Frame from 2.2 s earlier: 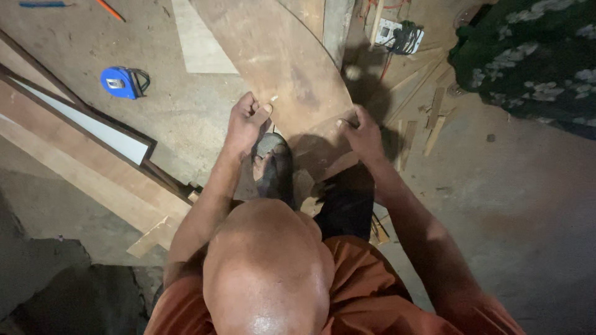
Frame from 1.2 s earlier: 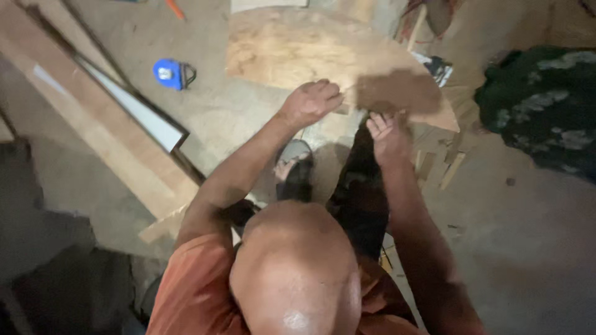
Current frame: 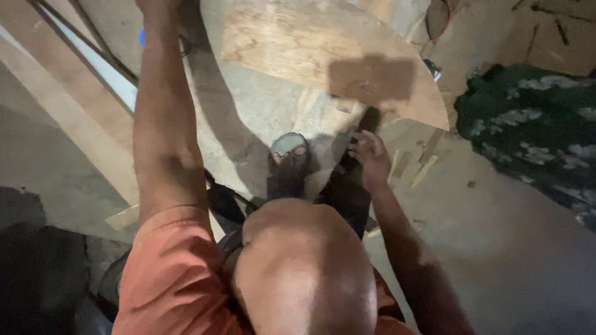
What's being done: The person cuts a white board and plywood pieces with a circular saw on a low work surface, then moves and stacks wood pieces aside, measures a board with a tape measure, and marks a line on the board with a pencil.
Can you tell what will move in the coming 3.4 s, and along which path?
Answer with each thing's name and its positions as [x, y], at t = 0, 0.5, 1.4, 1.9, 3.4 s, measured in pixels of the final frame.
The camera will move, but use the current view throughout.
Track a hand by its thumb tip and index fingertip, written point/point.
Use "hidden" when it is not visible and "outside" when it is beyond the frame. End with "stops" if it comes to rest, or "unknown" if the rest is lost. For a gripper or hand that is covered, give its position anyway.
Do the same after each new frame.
blue and white tape measure: [143, 38] [171, 50] [264, 110] [333, 138] [373, 136]
orange pencil: hidden hidden [252, 102] [292, 121] [224, 74]
right hand: [366, 134]/[362, 125] [351, 138]/[352, 127] [319, 137]/[307, 122] [353, 130]/[337, 118] [363, 143]/[372, 129]

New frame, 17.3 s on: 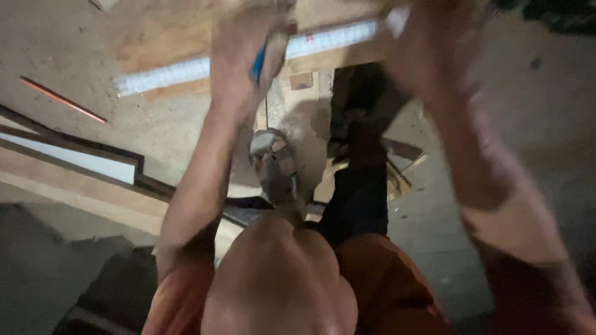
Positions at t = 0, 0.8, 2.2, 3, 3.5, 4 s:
blue and white tape measure: [399, 20] [210, 143] [203, 132] [203, 132] [203, 132] hidden
blue pencil: [258, 61] [199, 168] [162, 151] stops
white board: [84, 160] [84, 160] [84, 160] [84, 160] [66, 163] [173, 67]
long brown plywood strip: [74, 179] [74, 179] [74, 179] [0, 198] [72, 219] [72, 219]
left hand: [277, 52]/[274, 36] [210, 147]/[203, 141] [125, 65]/[106, 51] [61, 170]/[27, 183] [76, 133]/[20, 139] [221, 125]/[159, 83]
right hand: [379, 40]/outside [342, 88]/[338, 58] [335, 128]/[336, 103] [318, 122]/[313, 98] [303, 129]/[298, 104] [291, 140]/[284, 113]

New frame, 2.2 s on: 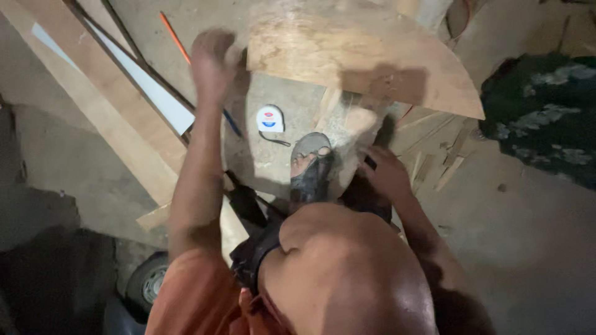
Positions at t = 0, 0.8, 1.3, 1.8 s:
white board: [149, 86] [149, 86] [143, 98] [298, 57]
long brown plywood strip: [112, 88] [80, 97] [126, 142] [126, 142]
left hand: [237, 49]/[230, 35] [119, 106]/[80, 105] [150, 84]/[105, 68] [287, 120]/[260, 70]
right hand: [361, 164]/[366, 146] [352, 153]/[353, 134] [339, 153]/[342, 133] [333, 154]/[332, 134]

